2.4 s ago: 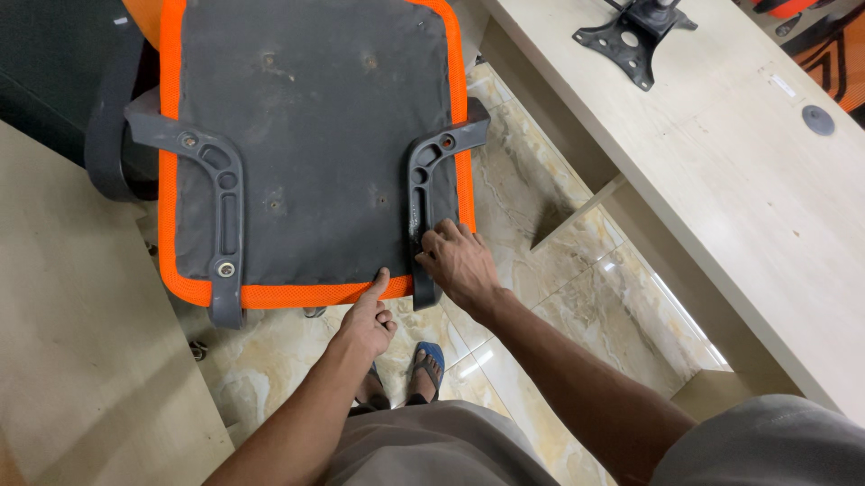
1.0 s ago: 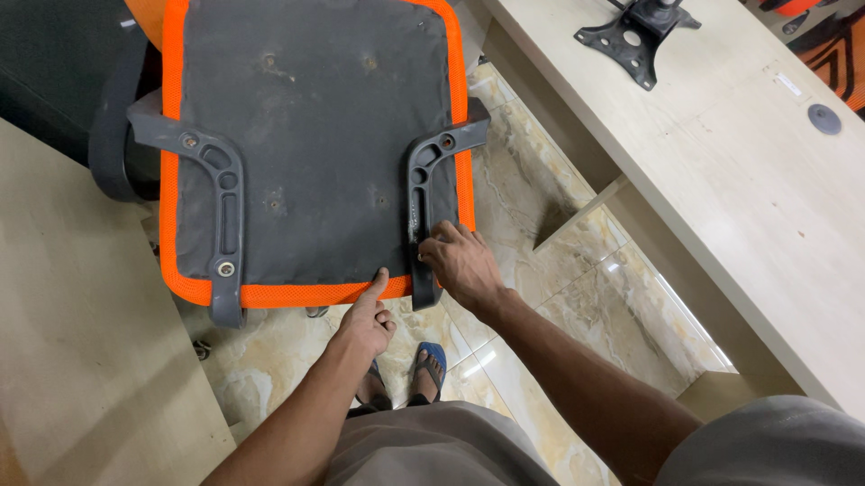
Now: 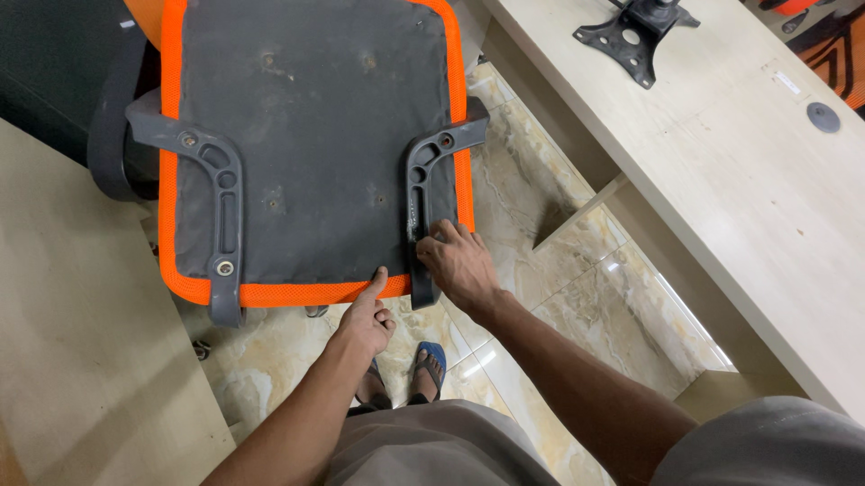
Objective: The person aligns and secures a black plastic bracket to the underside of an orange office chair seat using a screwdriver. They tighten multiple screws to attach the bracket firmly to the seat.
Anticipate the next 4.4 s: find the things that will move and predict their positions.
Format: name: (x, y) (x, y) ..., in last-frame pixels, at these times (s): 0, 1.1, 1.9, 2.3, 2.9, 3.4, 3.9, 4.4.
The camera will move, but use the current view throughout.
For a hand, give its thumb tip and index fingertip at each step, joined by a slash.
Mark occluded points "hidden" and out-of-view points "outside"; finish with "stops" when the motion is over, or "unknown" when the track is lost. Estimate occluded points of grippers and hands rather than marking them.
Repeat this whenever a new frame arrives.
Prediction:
orange-edged chair seat with black brackets: (315, 143) (315, 143) (315, 143) (315, 143) (315, 143) (333, 122) (326, 115) (322, 122)
left hand: (381, 267)/(375, 294) (381, 266)/(374, 294) (390, 265)/(390, 284) (409, 237)/(420, 227) (435, 187)/(436, 175) (428, 149)/(421, 129) (431, 147)/(432, 124) (427, 145)/(426, 122)
right hand: (421, 258)/(419, 249) (420, 259)/(418, 250) (438, 256)/(442, 251) (450, 252)/(452, 248) (438, 206)/(441, 191) (480, 182)/(474, 185) (449, 174)/(442, 201) (447, 170)/(442, 197)

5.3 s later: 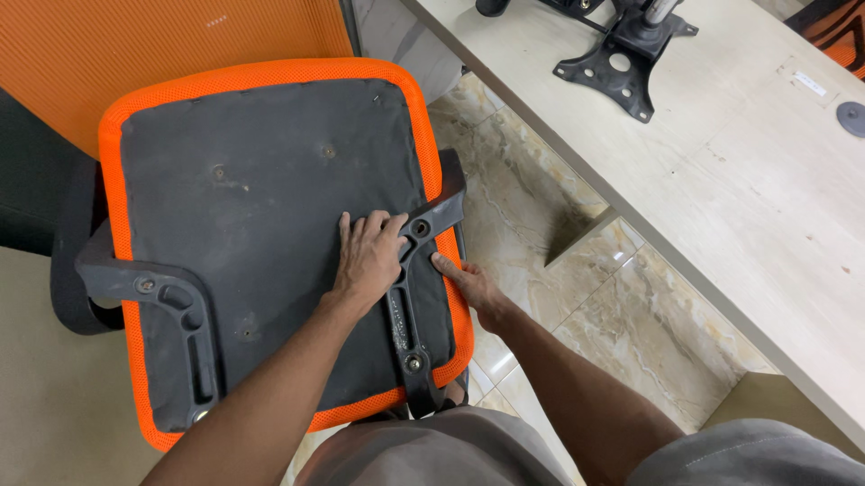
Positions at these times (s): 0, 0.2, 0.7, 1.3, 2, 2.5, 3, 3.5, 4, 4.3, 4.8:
small metal screw: hidden hidden (456, 225) (421, 224) (416, 227) stops
right hand: (435, 260)/(433, 280) (485, 246)/(472, 239) (459, 215)/(458, 217) (425, 227)/(432, 220) (412, 229)/(426, 226) (405, 228)/(414, 220) (418, 231)/(415, 225) (397, 224)/(420, 220) (424, 234)/(413, 225) (400, 225)/(420, 219) (399, 228)/(419, 221)

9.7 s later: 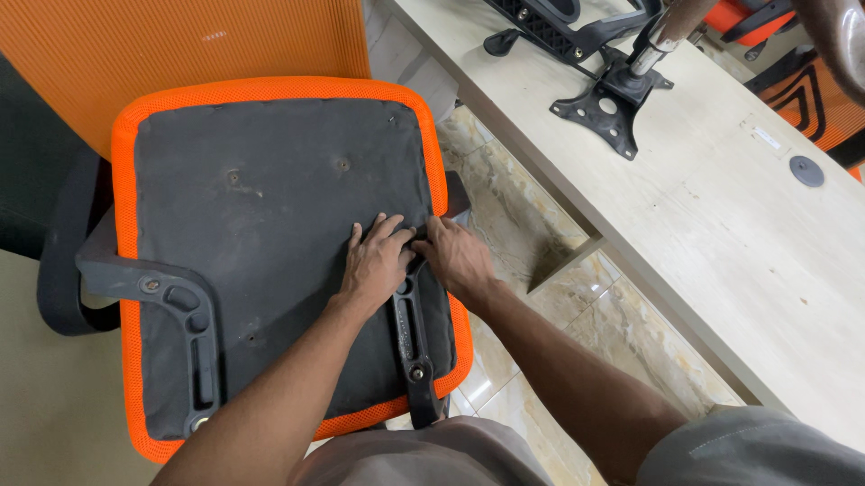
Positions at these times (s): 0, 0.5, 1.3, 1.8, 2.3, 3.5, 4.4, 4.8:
small metal screw: (424, 239) (423, 240) (425, 239) (423, 240) (425, 241) (433, 251) (434, 246) (442, 249)
left hand: (408, 256)/(409, 232) (407, 258)/(408, 233) (408, 257)/(409, 231) (407, 256)/(407, 234) (406, 258)/(407, 232) (412, 268)/(403, 242) (406, 269)/(382, 237) (410, 268)/(368, 227)
right hand: (417, 243)/(434, 239) (416, 245)/(433, 240) (427, 251)/(426, 232) (421, 251)/(420, 230) (421, 251)/(423, 237) (427, 256)/(439, 244) (433, 250)/(435, 242) (440, 256)/(442, 244)

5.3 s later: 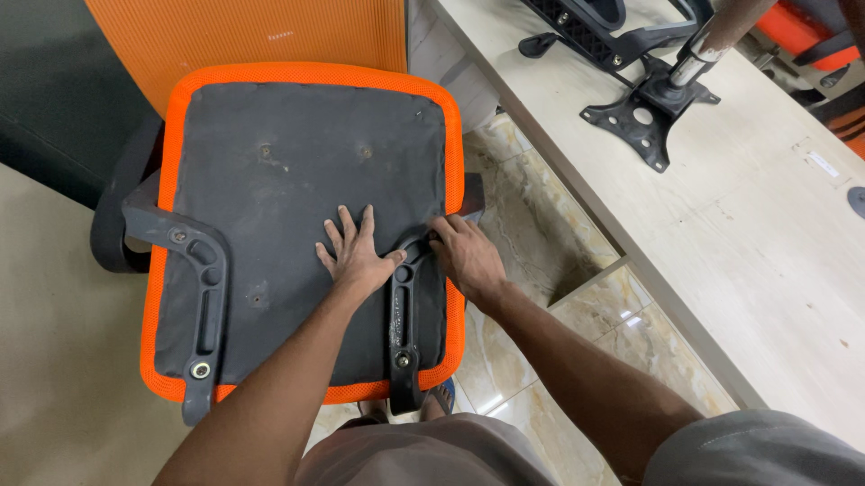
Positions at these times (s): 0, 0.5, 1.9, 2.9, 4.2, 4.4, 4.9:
right hand: (433, 245)/(432, 225) (427, 240)/(442, 232) (418, 234)/(422, 224) (421, 233)/(440, 241) (417, 237)/(435, 234) (419, 235)/(425, 229) (415, 237)/(437, 239)

